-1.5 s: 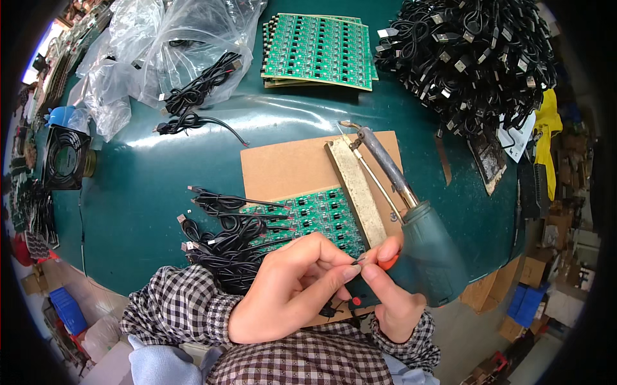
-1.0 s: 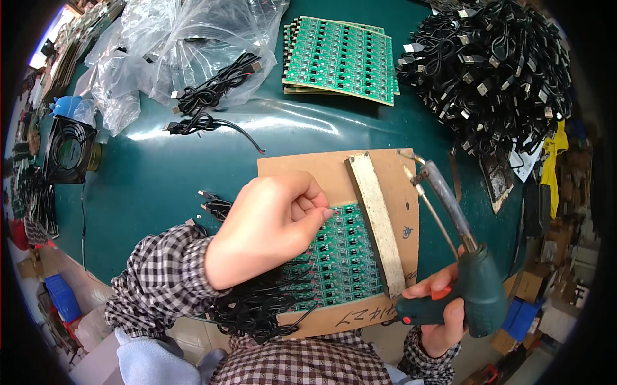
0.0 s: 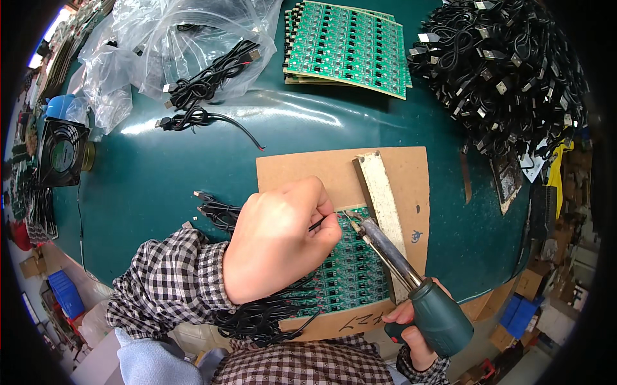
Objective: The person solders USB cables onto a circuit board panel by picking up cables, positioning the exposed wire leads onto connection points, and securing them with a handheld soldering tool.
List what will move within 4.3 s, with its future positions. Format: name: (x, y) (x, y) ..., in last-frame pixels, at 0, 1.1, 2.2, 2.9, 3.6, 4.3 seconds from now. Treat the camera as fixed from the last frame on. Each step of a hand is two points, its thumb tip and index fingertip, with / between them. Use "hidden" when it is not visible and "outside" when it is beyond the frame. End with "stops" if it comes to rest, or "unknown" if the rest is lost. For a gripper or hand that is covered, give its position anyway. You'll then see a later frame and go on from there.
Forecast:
right hand: (406, 328)/(429, 277) (409, 329)/(420, 289) (411, 327)/(402, 315) stops

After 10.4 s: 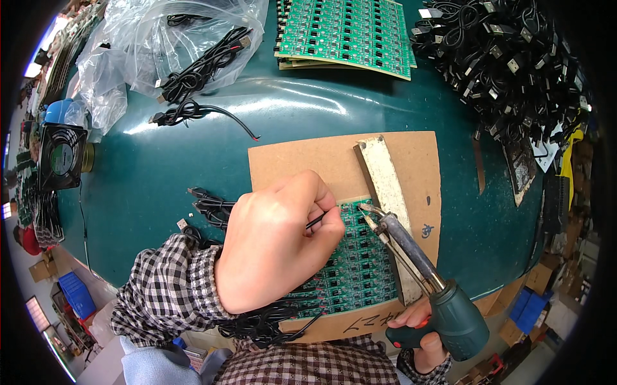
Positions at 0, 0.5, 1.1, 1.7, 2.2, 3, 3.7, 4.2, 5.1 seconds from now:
green soldering gun: (446, 295) (447, 295) (446, 295) (440, 300) (434, 300) (435, 303) (433, 301) (446, 301) (473, 290)
black USB cable: (315, 220) (317, 219) (319, 218) (321, 220) (322, 220) (322, 220) (322, 220) (322, 220) (331, 214)
right hand: (429, 335)/(413, 315) (431, 334)/(414, 317) (431, 336)/(415, 313) (421, 339)/(410, 317) (412, 338)/(406, 323) (415, 340)/(406, 323) (413, 340)/(407, 325) (427, 339)/(413, 323) (469, 320)/(467, 269)

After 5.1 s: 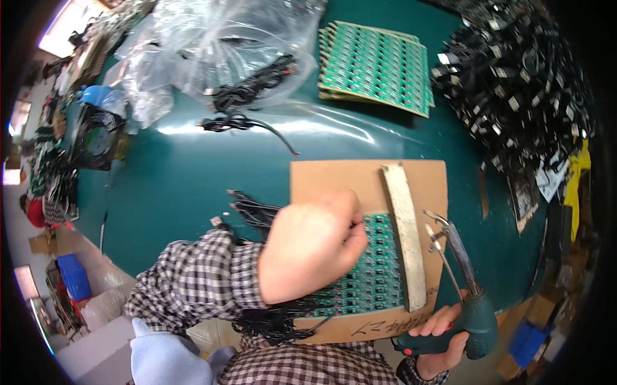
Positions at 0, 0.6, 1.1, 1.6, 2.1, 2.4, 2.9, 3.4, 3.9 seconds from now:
green soldering gun: (472, 303) (494, 295) (491, 288) (464, 262) (472, 271) (453, 287) (465, 284) (483, 296) (466, 310)
black USB cable: (355, 224) (297, 243) (297, 243) (297, 243) (297, 243) (297, 243) (297, 243) hidden hidden
black USB cable: (236, 122) (273, 154) (250, 174) (360, 312) (395, 311) (392, 312) (392, 320) (193, 222) (349, 227)
left hand: (355, 226)/(348, 219) (256, 151)/(260, 141) (239, 168)/(241, 160) (347, 318)/(356, 308) (372, 312)/(374, 307) (375, 314)/(379, 310) (372, 322)/(381, 316) (323, 247)/(336, 242) (353, 234)/(354, 225)
right hand: (468, 329)/(468, 286) (494, 319)/(490, 279) (489, 320)/(490, 273) (391, 306)/(414, 286) (408, 305)/(429, 296) (389, 316)/(411, 309) (400, 318)/(425, 310) (450, 333)/(476, 278) (450, 346)/(459, 297)

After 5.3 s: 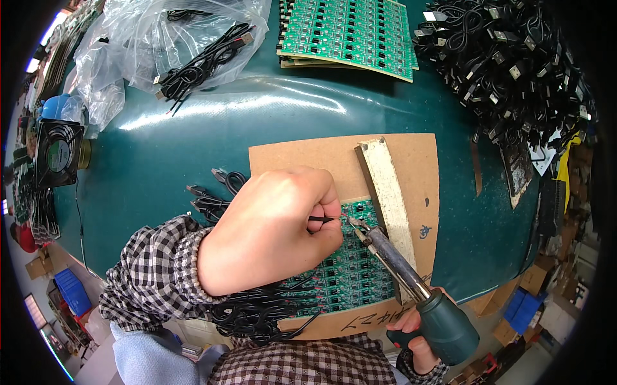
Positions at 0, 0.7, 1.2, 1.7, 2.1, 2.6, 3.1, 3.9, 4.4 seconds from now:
green soldering gun: (433, 301) (438, 305) (447, 300) (435, 307) (430, 307) (429, 307) (434, 310) (484, 286) (492, 281)
black USB cable: (319, 218) (319, 219) (317, 211) (320, 222) (320, 223) (322, 224) (322, 225) (245, 206) (245, 206)
bunch of black USB cables: (205, 64) (205, 64) (205, 64) (205, 64) (205, 64) (205, 64) (205, 64) (213, 52) (187, 109)
left hand: (328, 227)/(323, 217) (328, 225)/(323, 217) (329, 222)/(322, 216) (328, 227)/(324, 220) (330, 227)/(325, 219) (328, 228)/(326, 220) (328, 229)/(325, 220) (208, 60)/(208, 37) (155, 116)/(157, 92)
right hand: (413, 338)/(437, 284) (418, 339)/(421, 303) (434, 338)/(423, 300) (418, 345)/(408, 317) (411, 345)/(423, 295) (409, 343)/(423, 295) (413, 346)/(408, 319) (478, 316)/(456, 300) (486, 310)/(490, 262)

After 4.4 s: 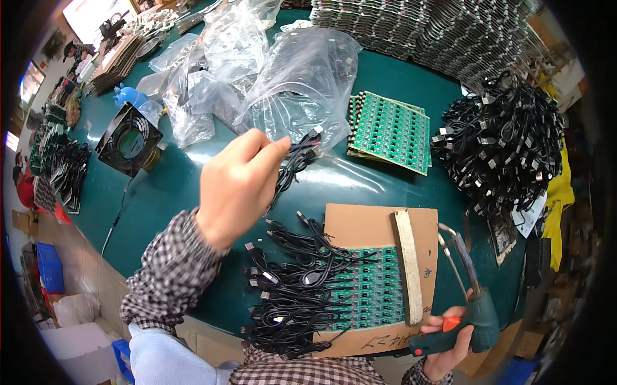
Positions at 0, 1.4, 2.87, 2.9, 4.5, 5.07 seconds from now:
green soldering gun: (477, 301) (451, 282) (433, 330) (433, 330) (433, 331) (433, 335)
black USB cable: hidden (402, 311) (374, 264) stops
left hand: (277, 160)/(289, 147) (387, 320)/(391, 312) (359, 268)/(364, 264) stops
right hand: (475, 320)/(474, 291) (410, 313)/(425, 301) (419, 354)/(428, 324) (419, 354)/(428, 324) (420, 354)/(413, 346) (421, 359)/(411, 349)

